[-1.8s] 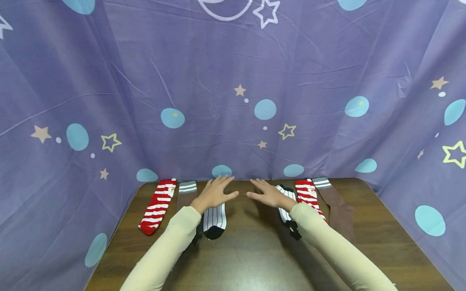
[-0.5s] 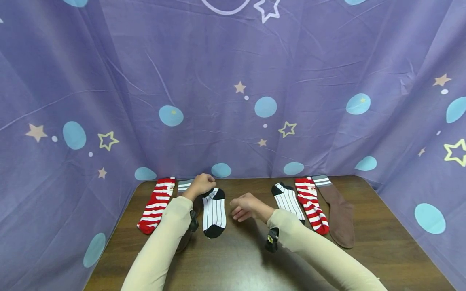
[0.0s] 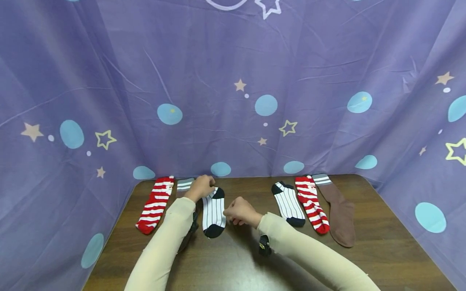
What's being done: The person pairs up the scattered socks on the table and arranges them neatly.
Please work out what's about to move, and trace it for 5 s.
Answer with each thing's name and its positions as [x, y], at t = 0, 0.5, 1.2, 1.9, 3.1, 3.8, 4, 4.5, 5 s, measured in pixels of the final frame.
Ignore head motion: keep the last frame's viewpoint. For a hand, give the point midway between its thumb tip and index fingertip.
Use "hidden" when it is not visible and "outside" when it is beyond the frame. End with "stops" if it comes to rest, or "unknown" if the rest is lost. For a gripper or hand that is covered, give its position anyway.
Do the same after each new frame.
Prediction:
white pinstriped ankle sock with black toe and heel: [213, 212] [212, 212] [213, 212] [217, 208] [231, 193] [235, 188] [237, 188] [240, 188] [241, 189]
right hand: [221, 216] [219, 222] [217, 224] [221, 212] [242, 190] [249, 186] [251, 184] stops

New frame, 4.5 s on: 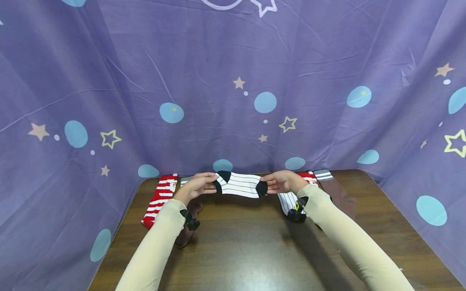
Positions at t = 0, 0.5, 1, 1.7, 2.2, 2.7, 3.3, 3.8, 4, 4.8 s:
left hand: [214, 177] [215, 178] [215, 178] [216, 175] [214, 179] [214, 184] [215, 187] [216, 189] stops

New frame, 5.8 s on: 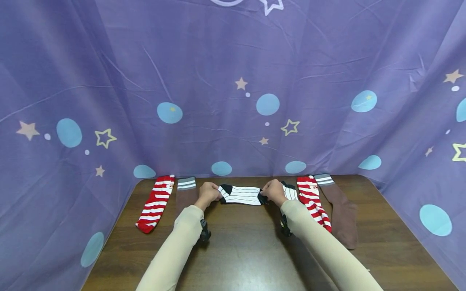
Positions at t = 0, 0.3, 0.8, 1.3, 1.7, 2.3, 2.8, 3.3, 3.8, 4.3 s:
white pinstriped ankle sock with black toe and heel: [242, 195] [242, 194] [245, 193] [247, 194] [247, 194] [253, 192] stops
left hand: [215, 194] [215, 195] [216, 195] [215, 195] [215, 195] [214, 193] [227, 182] [247, 186] [257, 182] [262, 181]
right hand: [257, 193] [257, 194] [257, 194] [257, 194] [257, 193] [265, 184] [272, 179] [277, 178] [278, 183] [277, 199]

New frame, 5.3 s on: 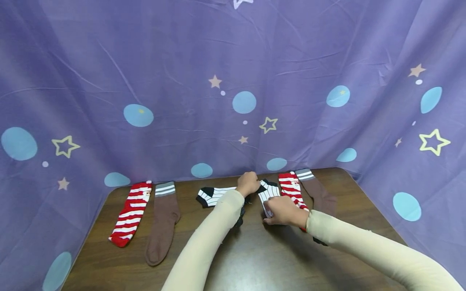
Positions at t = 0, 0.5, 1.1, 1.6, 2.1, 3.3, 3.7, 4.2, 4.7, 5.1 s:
white pinstriped ankle sock with black toe and heel: [270, 197] [271, 197] [269, 195] [268, 186] [264, 177] [243, 175] [238, 181] [235, 188] [233, 192] [232, 191]
left hand: [251, 183] [253, 182] [254, 180] [242, 174] [235, 166] [215, 160] [212, 164] [211, 171] [210, 178] [207, 179]
right hand: [262, 217] [265, 219] [271, 213] [274, 181] [274, 163] [260, 159] [258, 163] [254, 168] [250, 172] [249, 172]

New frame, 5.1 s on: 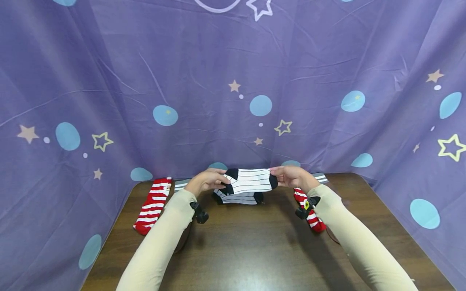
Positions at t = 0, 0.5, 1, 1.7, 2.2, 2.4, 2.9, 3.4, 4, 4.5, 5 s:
white pinstriped ankle sock with black toe and heel: [250, 180] [247, 178] [244, 177] [242, 182] [240, 186] [240, 187] [240, 189] [239, 192] stops
left hand: [223, 177] [221, 171] [216, 172] [214, 178] [214, 183] [213, 184] [214, 186] [216, 188] [215, 189] [212, 188] [211, 191]
right hand: [263, 172] [262, 174] [259, 174] [256, 177] [253, 180] [252, 182] [252, 183] [252, 186] [251, 188] [251, 189] [252, 191]

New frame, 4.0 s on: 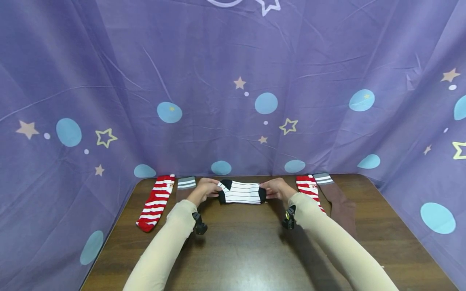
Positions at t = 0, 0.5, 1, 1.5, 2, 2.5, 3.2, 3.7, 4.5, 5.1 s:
right hand: [254, 187] [255, 188] [256, 191] [257, 193] [256, 193] [259, 192] [263, 188] stops

